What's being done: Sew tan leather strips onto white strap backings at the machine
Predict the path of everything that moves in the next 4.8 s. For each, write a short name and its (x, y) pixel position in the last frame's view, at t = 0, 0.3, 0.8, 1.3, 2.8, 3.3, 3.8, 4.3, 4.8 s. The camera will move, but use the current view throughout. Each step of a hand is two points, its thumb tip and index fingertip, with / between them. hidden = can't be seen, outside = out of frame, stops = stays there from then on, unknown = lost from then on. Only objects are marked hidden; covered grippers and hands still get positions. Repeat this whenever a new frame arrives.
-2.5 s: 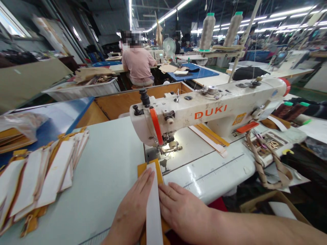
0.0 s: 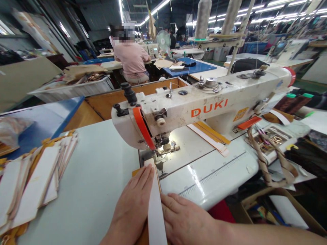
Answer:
tan zipper panel: (145, 228) (145, 228) (145, 227) (146, 229) (152, 208) (153, 212) (148, 187) (148, 187) (145, 175)
tan leather strip with white back: (155, 208) (155, 207) (157, 209) (158, 209) (163, 194) (165, 194) (162, 184) (162, 185) (163, 189)
left hand: (146, 189)/(154, 170) (145, 187)/(154, 170) (143, 185)/(155, 171) (147, 187)/(158, 171) (154, 167)/(159, 158) (155, 170)/(160, 158) (164, 235)/(173, 221) (155, 240)/(172, 225) (155, 209)/(166, 189)
right hand: outside/(154, 217) outside/(155, 216) (158, 194)/(160, 194) (156, 195)/(160, 195) (159, 176)/(162, 177) (161, 178)/(161, 176) (184, 216)/(176, 212) (184, 221)/(176, 214) (177, 220)/(170, 209)

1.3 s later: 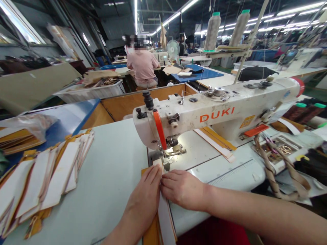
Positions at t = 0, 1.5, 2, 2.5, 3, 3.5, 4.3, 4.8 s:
tan zipper panel: (153, 225) (159, 204) (160, 209) (156, 185) (156, 185) (154, 173) (156, 211) (158, 214)
tan leather strip with white back: (164, 207) (170, 193) (171, 193) (169, 183) (168, 184) (170, 188) (168, 194) (166, 198)
left hand: (155, 185)/(165, 171) (162, 167)/(167, 158) (162, 169)/(167, 159) (170, 231)/(178, 220) (162, 235)/(177, 224) (163, 205)/(173, 188) (161, 178)/(168, 164) (158, 186)/(166, 171)
right hand: (163, 193)/(167, 194) (166, 176)/(169, 177) (168, 178)/(167, 176) (189, 216)/(181, 211) (189, 220)/(181, 213) (183, 219)/(176, 207) (171, 200)/(172, 199) (170, 221)/(172, 213)

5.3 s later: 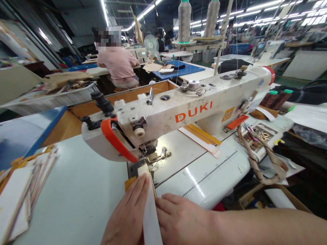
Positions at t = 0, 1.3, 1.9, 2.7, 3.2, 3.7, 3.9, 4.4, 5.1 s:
tan zipper panel: (132, 184) (143, 228) (144, 232) (138, 204) (139, 205) (138, 207) (138, 205) (135, 192) (140, 189)
tan leather strip with white back: (151, 212) (156, 209) (157, 207) (153, 199) (154, 199) (154, 199) (154, 200) (150, 188) (145, 170)
left hand: (139, 203)/(150, 179) (144, 182)/(152, 169) (146, 184)/(152, 170) outside/(166, 242) outside/(168, 242) outside/(166, 240) outside/(166, 241) (151, 239)/(162, 221) (143, 179)/(149, 170)
right hand: (154, 243)/(159, 230) (150, 190)/(155, 189) (152, 190)/(154, 188) (177, 231)/(171, 226) (177, 234)/(170, 229) (175, 240)/(175, 237) (174, 239)/(177, 238) (166, 214)/(172, 216) (152, 173)/(155, 174)

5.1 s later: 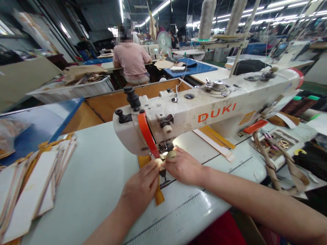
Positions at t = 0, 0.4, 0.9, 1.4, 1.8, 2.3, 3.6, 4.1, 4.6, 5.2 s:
tan zipper panel: (152, 182) (156, 178) (112, 205) outside outside (105, 243) (131, 207) (132, 233) stops
tan leather strip with white back: (157, 165) (157, 163) (91, 234) hidden hidden hidden hidden hidden hidden hidden
tan leather strip with white back: hidden (213, 138) (213, 138) (213, 138) (213, 138) (213, 138) (199, 131) (207, 132) (227, 173) outside
left hand: (156, 174)/(162, 166) (155, 163)/(158, 159) (129, 219)/(145, 196) (133, 215)/(138, 213) (107, 207)/(108, 193) (111, 180)/(111, 174) (123, 158)/(121, 153) (115, 178)/(117, 170) (127, 212)/(133, 190) outside
right hand: (164, 168)/(167, 170) (165, 166)/(168, 170) (167, 176)/(165, 176) (187, 203)/(180, 204) outside/(130, 228) outside/(123, 229) (216, 147)/(213, 147) (219, 136)/(218, 142) (272, 187)/(265, 195) unknown

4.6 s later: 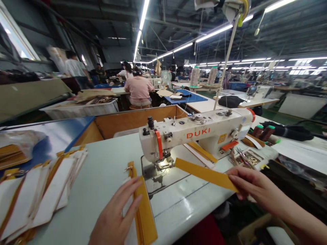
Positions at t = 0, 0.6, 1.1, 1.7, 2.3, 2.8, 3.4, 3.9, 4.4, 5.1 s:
tan zipper panel: (144, 208) (144, 208) (144, 208) (144, 206) (151, 217) (157, 207) (149, 217) (149, 213) (149, 208) (149, 209)
tan leather strip with white back: (130, 218) (130, 218) (127, 196) (125, 185) outside (144, 242) (146, 232) (143, 179) stops
tan leather strip with white back: (207, 175) (157, 204) (128, 226) (134, 228) (143, 229) (155, 223) (158, 214) (157, 208) stops
left hand: (137, 198)/(141, 185) outside/(125, 212) (118, 200)/(130, 184) (132, 206)/(140, 189) (139, 201)/(146, 182) (147, 198)/(154, 187) (147, 199)/(156, 185) stops
right hand: (228, 176)/(228, 186) (207, 210)/(192, 206) outside (146, 239)/(141, 226) (148, 206)/(145, 193) (156, 216)/(152, 201) (160, 233)/(157, 220) (160, 233)/(157, 219) (158, 231)/(155, 219) (158, 232)/(154, 219)

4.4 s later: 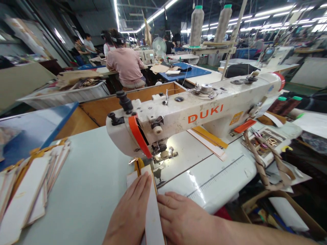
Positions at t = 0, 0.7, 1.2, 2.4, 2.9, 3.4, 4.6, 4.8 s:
tan zipper panel: (145, 211) (145, 212) (145, 225) (154, 213) (154, 210) (157, 215) (153, 197) (153, 198)
tan leather strip with white back: (131, 180) (131, 180) outside (148, 228) (150, 224) (151, 230) (145, 199) (145, 199)
tan leather strip with white back: (153, 211) (153, 212) (154, 219) (162, 209) (162, 207) (165, 208) (162, 195) (162, 195)
left hand: (142, 199)/(152, 179) (142, 198)/(152, 178) (140, 193)/(152, 179) (150, 183)/(156, 169) (151, 178)/(158, 167) (152, 181)/(157, 166) outside/(176, 236) outside/(176, 235)
right hand: (157, 240)/(153, 223) (157, 242)/(152, 222) (159, 229)/(155, 221) (159, 190)/(163, 190) (158, 185)/(163, 187) (160, 187)/(160, 185) (188, 234)/(177, 228) (188, 234)/(177, 229)

